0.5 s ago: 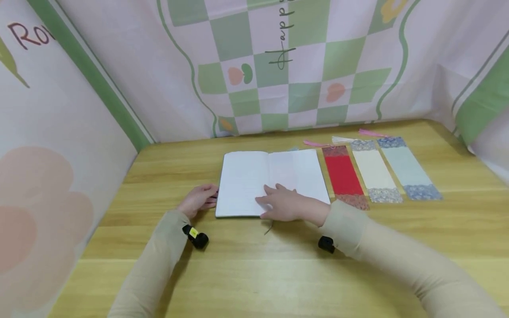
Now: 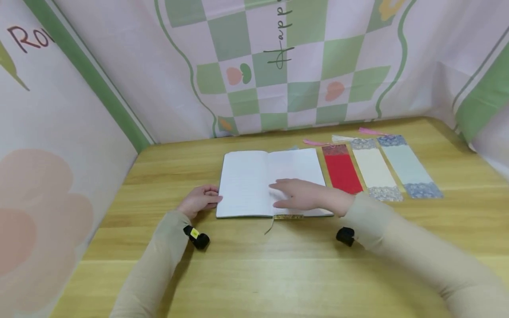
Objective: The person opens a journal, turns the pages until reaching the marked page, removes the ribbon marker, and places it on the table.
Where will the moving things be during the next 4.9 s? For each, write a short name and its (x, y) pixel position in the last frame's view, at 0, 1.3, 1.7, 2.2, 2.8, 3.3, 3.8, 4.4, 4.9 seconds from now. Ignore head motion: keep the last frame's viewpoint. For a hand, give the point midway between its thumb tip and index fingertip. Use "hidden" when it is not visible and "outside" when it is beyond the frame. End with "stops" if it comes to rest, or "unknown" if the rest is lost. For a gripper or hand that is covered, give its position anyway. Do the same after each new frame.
yellow ribbon bookmark: (288, 216) (288, 216) (288, 216) (288, 216) (288, 216) (288, 216) (288, 216) (278, 184) (280, 184)
right hand: (282, 196) (310, 207) (319, 191) (314, 164) (271, 180) (259, 204) (259, 215) (280, 177) (290, 177)

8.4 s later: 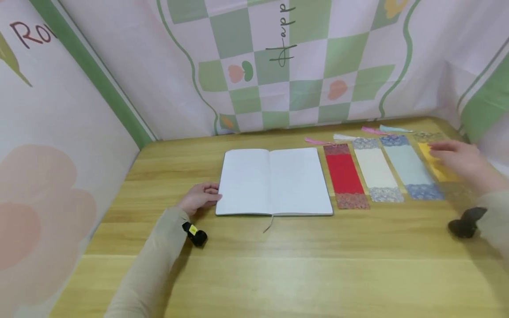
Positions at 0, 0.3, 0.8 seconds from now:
left hand: (232, 192) (231, 184) (267, 164)
right hand: (434, 148) (379, 162) (305, 153)

